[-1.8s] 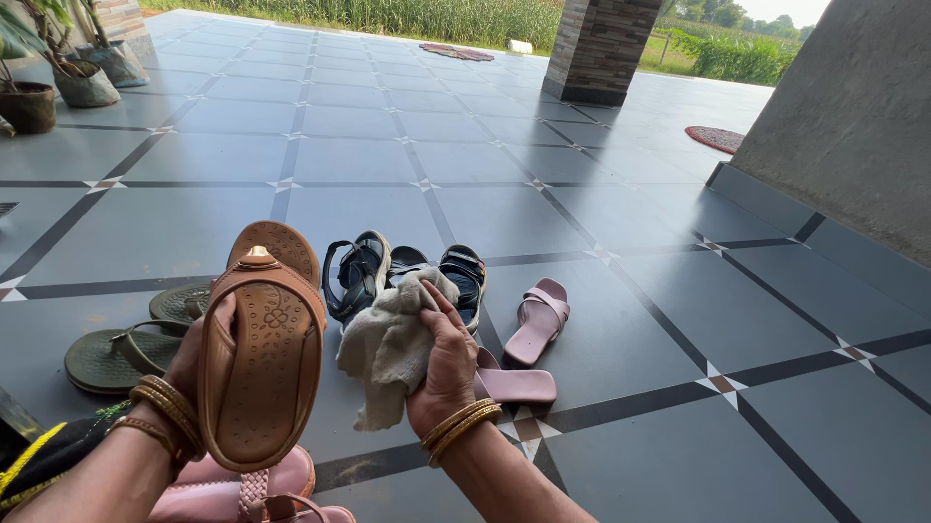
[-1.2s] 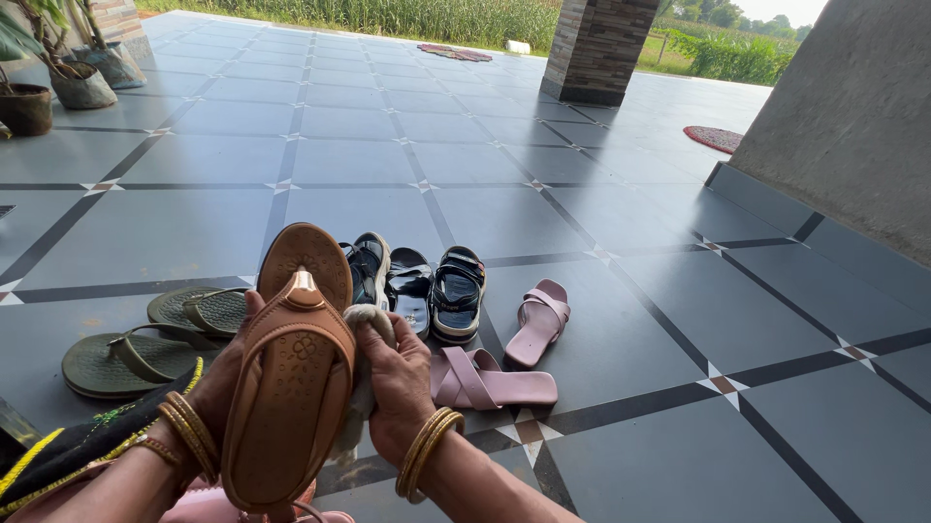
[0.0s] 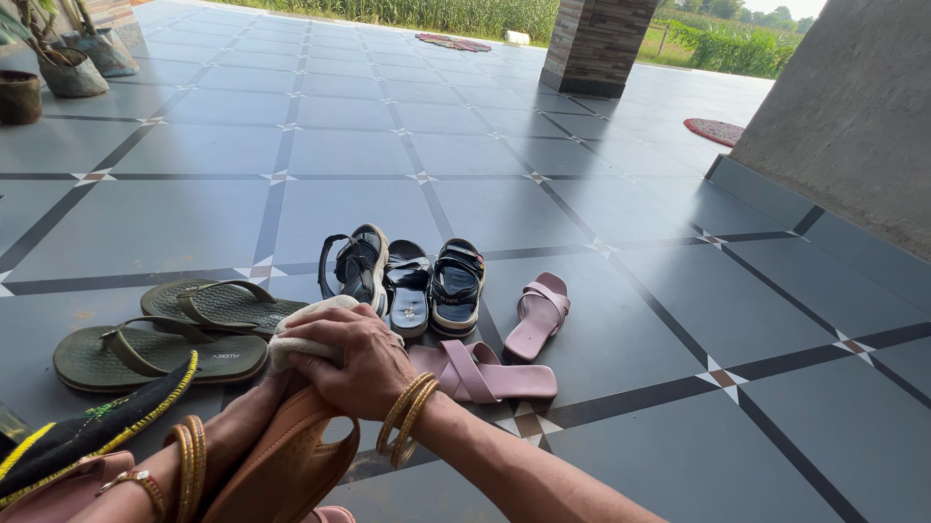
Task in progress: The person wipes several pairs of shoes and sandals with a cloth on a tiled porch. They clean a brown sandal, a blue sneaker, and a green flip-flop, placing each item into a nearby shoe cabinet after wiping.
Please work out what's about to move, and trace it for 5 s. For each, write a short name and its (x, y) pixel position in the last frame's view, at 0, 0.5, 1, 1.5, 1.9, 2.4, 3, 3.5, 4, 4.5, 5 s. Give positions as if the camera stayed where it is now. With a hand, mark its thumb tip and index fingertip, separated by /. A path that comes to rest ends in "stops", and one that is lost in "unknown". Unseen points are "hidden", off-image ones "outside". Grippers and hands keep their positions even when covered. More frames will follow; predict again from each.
brown thong sandal: (291, 436) (309, 418) (288, 419) (247, 393) (263, 399) (255, 381) (262, 376) (273, 356) (331, 350) (300, 332) (287, 356)
off-white wiping cloth: (308, 328) (308, 301) (321, 306) (332, 390) (287, 306) (248, 297) (347, 305) (348, 412) (385, 396) (377, 414) (376, 357)
left hand: (266, 333)/(328, 369) (265, 333)/(322, 368) (258, 335)/(310, 370) (199, 326)/(273, 355) (229, 327)/(287, 357) (214, 319)/(270, 334) (241, 330)/(274, 352) (255, 312)/(277, 327) (302, 308)/(308, 317) (261, 296)/(255, 301) (255, 317)/(242, 329)
right hand: (298, 356)/(283, 340) (323, 325)/(298, 303) (354, 312)/(331, 295) (355, 387)/(307, 366) (283, 364)/(243, 333) (268, 367)/(249, 312) (367, 298)/(360, 274) (332, 358)/(317, 340) (371, 335)/(346, 347) (359, 347)/(351, 356) (390, 327)/(376, 304)

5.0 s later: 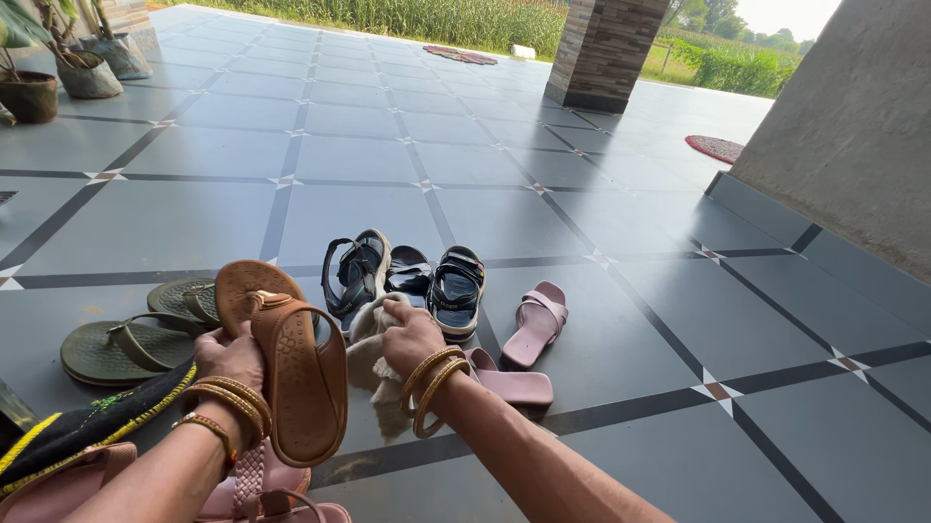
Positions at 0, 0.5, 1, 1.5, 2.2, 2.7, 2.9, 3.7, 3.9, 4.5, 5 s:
brown thong sandal: (288, 360) (276, 351) (318, 280) (322, 313) (318, 319) (305, 334) (313, 346) (328, 314) (331, 317) (311, 310) (329, 341)
off-white wiping cloth: (375, 363) (347, 459) (332, 407) (351, 448) (379, 436) (379, 450) (390, 455) (388, 421) (366, 414) (353, 385) (377, 356)
left hand: (258, 321)/(244, 333) (230, 317)/(241, 330) (261, 316)/(277, 339) (146, 264)/(208, 287) (250, 287)/(245, 332) (248, 271)/(250, 303) (242, 264)/(245, 264) (321, 303)/(323, 313) (322, 310)/(320, 329) (284, 316)/(282, 323) (310, 340)/(309, 341)
right hand: (390, 334)/(377, 311) (318, 365)/(336, 383) (332, 304)/(322, 337) (346, 343)/(337, 371) (343, 346)/(343, 363) (353, 352)/(347, 374) (359, 361)/(355, 385) (359, 332)/(360, 339) (355, 331)/(347, 330) (351, 326)/(327, 323) (363, 289)/(355, 274)

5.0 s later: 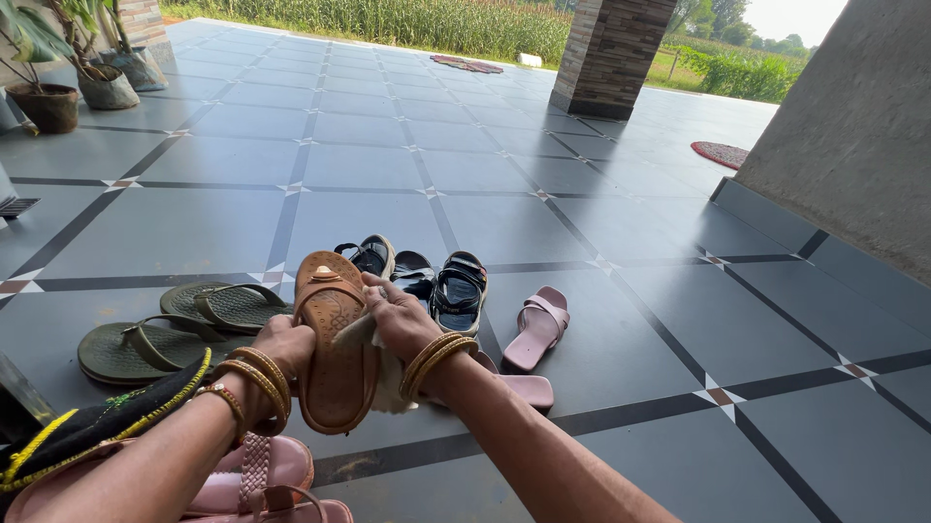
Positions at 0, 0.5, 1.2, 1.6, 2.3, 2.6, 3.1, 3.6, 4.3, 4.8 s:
brown thong sandal: (335, 341) (240, 320) (221, 341) (163, 405) outside outside outside hidden outside outside
off-white wiping cloth: (381, 356) (332, 433) (336, 480) outside outside outside outside outside outside outside
left hand: (317, 340)/(316, 341) (231, 339)/(184, 323) (169, 351)/(186, 345) (138, 395)/(139, 398) outside outside outside unknown
right hand: (367, 290)/(360, 276) (348, 353)/(348, 364) (262, 392)/(279, 411) (221, 469)/(248, 469) outside outside outside unknown

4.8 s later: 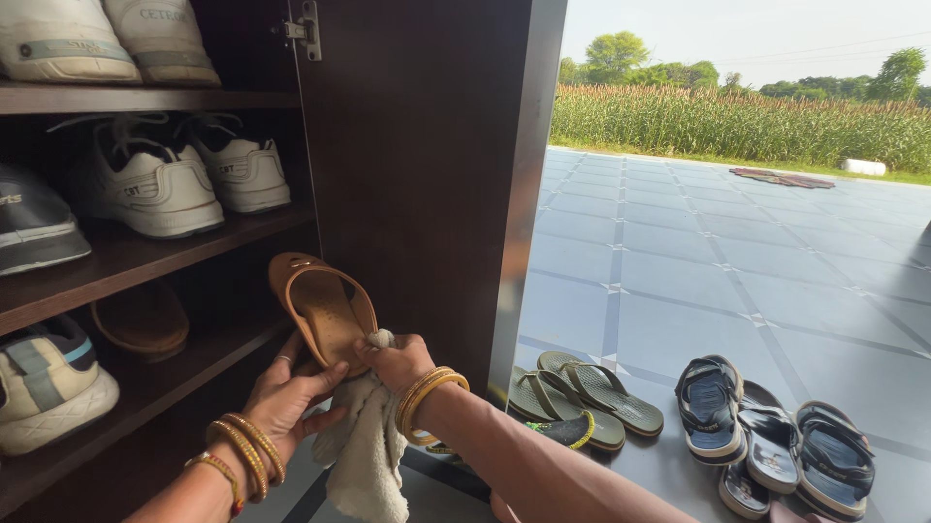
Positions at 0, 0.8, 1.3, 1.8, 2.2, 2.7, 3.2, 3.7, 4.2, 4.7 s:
brown thong sandal: (323, 309) (239, 319) (242, 312) (230, 306) (221, 294) (219, 291) (211, 294) (199, 290) (190, 292) (186, 306)
off-white wiping cloth: (364, 443) (286, 425) (296, 401) (294, 411) (291, 416) (296, 419) (290, 425) (275, 420) (286, 416) (347, 418)
left hand: (347, 363)/(307, 332) (278, 351)/(245, 341) (279, 369)/(225, 349) (281, 352)/(261, 329) (267, 337)/(255, 319) (262, 386)/(279, 333) (268, 399)/(267, 346) (265, 358)/(253, 320) (267, 370)/(256, 327) (335, 390)/(355, 376)
right hand: (359, 338)/(369, 351) (287, 349)/(307, 354) (299, 357)/(305, 349) (300, 360)/(304, 346) (306, 361)/(303, 348) (304, 364)/(299, 343) (298, 362)/(293, 342) (284, 359)/(279, 341) (291, 346)/(291, 333) (335, 337)/(362, 348)

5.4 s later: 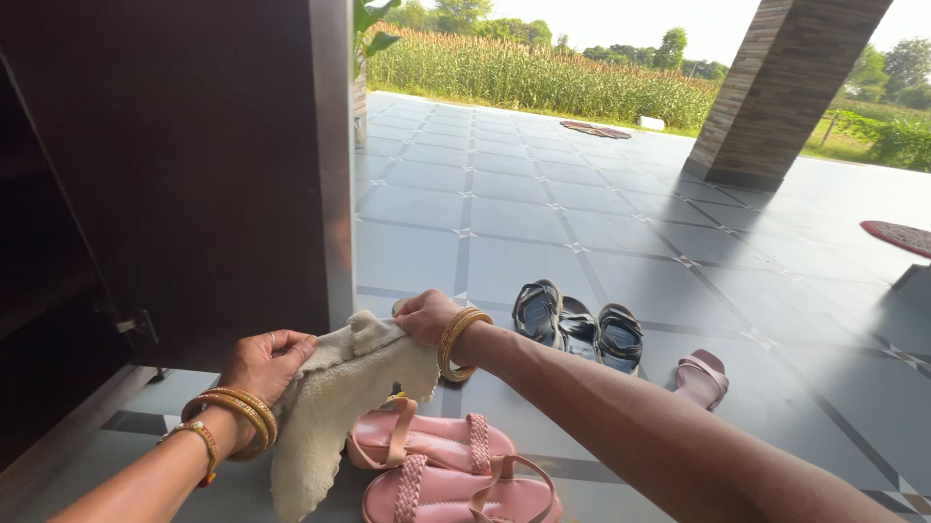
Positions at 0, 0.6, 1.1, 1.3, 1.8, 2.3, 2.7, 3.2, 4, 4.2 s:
off-white wiping cloth: (342, 392) (486, 366) (563, 333) (586, 315) (619, 351) (601, 354) (596, 347) (600, 342) (581, 307) (576, 281)
navy strap sandal with white sole: (538, 314) (538, 314) (538, 314) (538, 314) (538, 314) (551, 319) (551, 379) (555, 358) (554, 320) (569, 341)
left hand: (315, 339)/(319, 347) (449, 354)/(440, 357) (515, 344)/(511, 338) (507, 346)/(515, 338) (553, 332)/(539, 301) (573, 340)/(539, 337) (581, 370)/(555, 379) (567, 355)/(564, 332) (563, 303)/(561, 304) (581, 328)/(578, 324)
right hand: (395, 320)/(396, 324) (487, 330)/(512, 315) (576, 295)/(568, 283) (603, 278)/(587, 271) (617, 313)/(609, 301) (609, 321)/(597, 324) (599, 310)/(598, 321) (618, 347)/(611, 317) (589, 301)/(588, 291) (585, 282)/(596, 281)

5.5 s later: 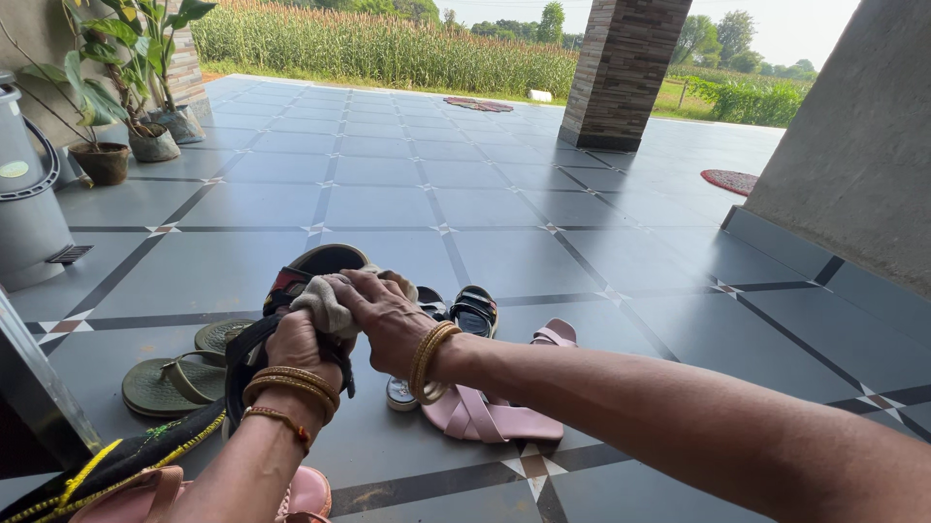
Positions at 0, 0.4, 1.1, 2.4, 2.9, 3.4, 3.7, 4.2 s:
off-white wiping cloth: (329, 305) (313, 282) (245, 315) (273, 272) (274, 304) (316, 293) (335, 253) (359, 290)
navy strap sandal with white sole: (291, 327) (290, 351) (324, 356) (314, 353) (322, 343) (289, 361) (311, 343) (290, 359)
left hand: (326, 301)/(326, 296) (381, 325)/(372, 326) (408, 359)/(404, 359) (375, 355)/(374, 348) (394, 301)/(383, 298) (330, 310)/(330, 309) (331, 303)/(329, 298) (345, 310)/(344, 313)
right hand: (361, 341)/(321, 282) (338, 278)/(312, 254) (295, 301)/(256, 284) (333, 273)/(285, 254) (334, 293)/(293, 282) (384, 334)/(334, 310) (380, 270)/(365, 258) (393, 329)/(376, 321)

